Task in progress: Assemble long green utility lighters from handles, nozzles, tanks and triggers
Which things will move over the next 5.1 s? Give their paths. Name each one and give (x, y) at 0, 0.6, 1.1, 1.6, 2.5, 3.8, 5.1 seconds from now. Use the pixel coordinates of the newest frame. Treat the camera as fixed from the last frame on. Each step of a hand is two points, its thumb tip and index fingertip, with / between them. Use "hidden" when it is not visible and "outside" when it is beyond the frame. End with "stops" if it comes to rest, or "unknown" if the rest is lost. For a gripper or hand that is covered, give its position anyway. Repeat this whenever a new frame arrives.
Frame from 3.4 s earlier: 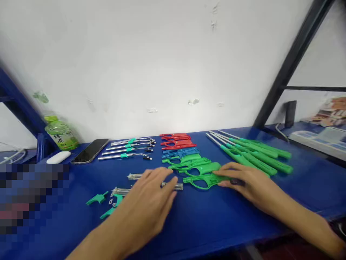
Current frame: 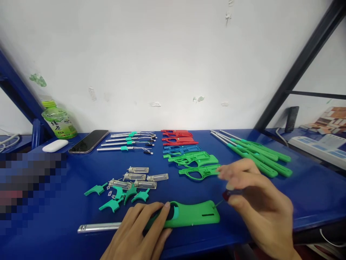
purple-handled screwdriver: (229, 193) (230, 184) (231, 186) (232, 181) (231, 182) (237, 180) (238, 187)
right hand: (231, 192)/(226, 189) (238, 181)/(228, 171) (231, 185)/(232, 170) (229, 184)/(238, 166) (226, 188)/(236, 167) (227, 186)/(248, 162) (219, 190)/(230, 166)

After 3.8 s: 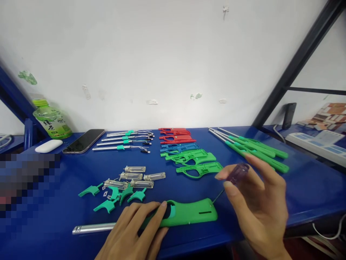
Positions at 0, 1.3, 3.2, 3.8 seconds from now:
purple-handled screwdriver: (234, 178) (234, 185) (226, 199) (188, 172)
right hand: (223, 184)/(244, 159) (216, 188)/(226, 163) (206, 197)/(211, 208) (177, 179)/(180, 180)

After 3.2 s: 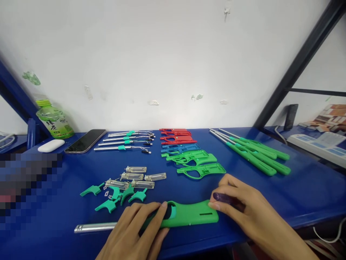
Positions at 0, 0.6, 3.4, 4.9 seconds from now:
green utility lighter body: (185, 214) (184, 215) (194, 234) hidden
purple-handled screwdriver: (227, 199) (189, 173) (228, 223) hidden
teal trigger: (173, 212) (174, 212) (185, 235) hidden
right hand: (207, 198)/(212, 208) (178, 179)/(181, 181) outside/(234, 248) unknown

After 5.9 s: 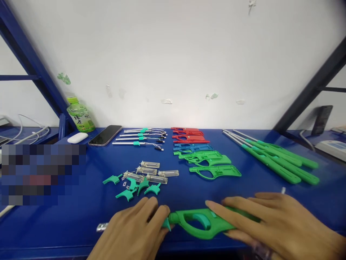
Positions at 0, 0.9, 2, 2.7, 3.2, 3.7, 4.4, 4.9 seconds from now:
green utility lighter body: hidden (212, 219) (217, 224) (207, 222) (207, 222) (209, 225) (212, 220) (205, 228)
purple-handled screwdriver: hidden (243, 237) (282, 223) (244, 225) (244, 228) (243, 234) (256, 232) (250, 255)
metal nozzle with wires: hidden (129, 218) (124, 223) (155, 220) (169, 221) (124, 231) (121, 234) (122, 235)
clear fuel tank: hidden hidden (224, 216) (219, 212) (220, 212) (217, 213) (226, 202) (206, 221)
teal trigger: hidden (197, 221) (198, 223) hidden hidden (145, 202) stops

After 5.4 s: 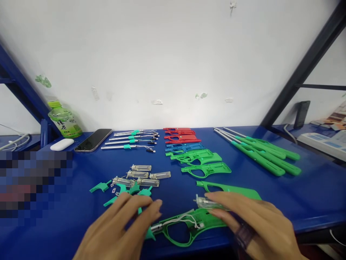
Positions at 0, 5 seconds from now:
green utility lighter body: (198, 223) (206, 226)
purple-handled screwdriver: (244, 235) (236, 236)
clear fuel tank: (209, 203) (174, 211)
right hand: (218, 213)/(210, 203) (209, 230)/(207, 216)

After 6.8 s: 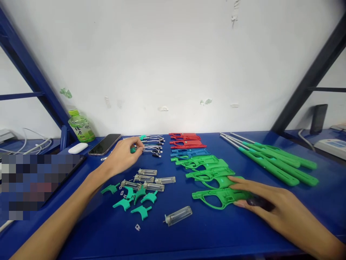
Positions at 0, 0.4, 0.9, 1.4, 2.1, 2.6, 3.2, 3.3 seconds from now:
left hand: (146, 149)/(143, 145) (147, 153)/(144, 148) (145, 158)/(144, 152) (143, 159)/(143, 154) (146, 155)/(146, 150) (138, 146)/(136, 142) (146, 148)/(145, 143) (145, 147)/(144, 142)

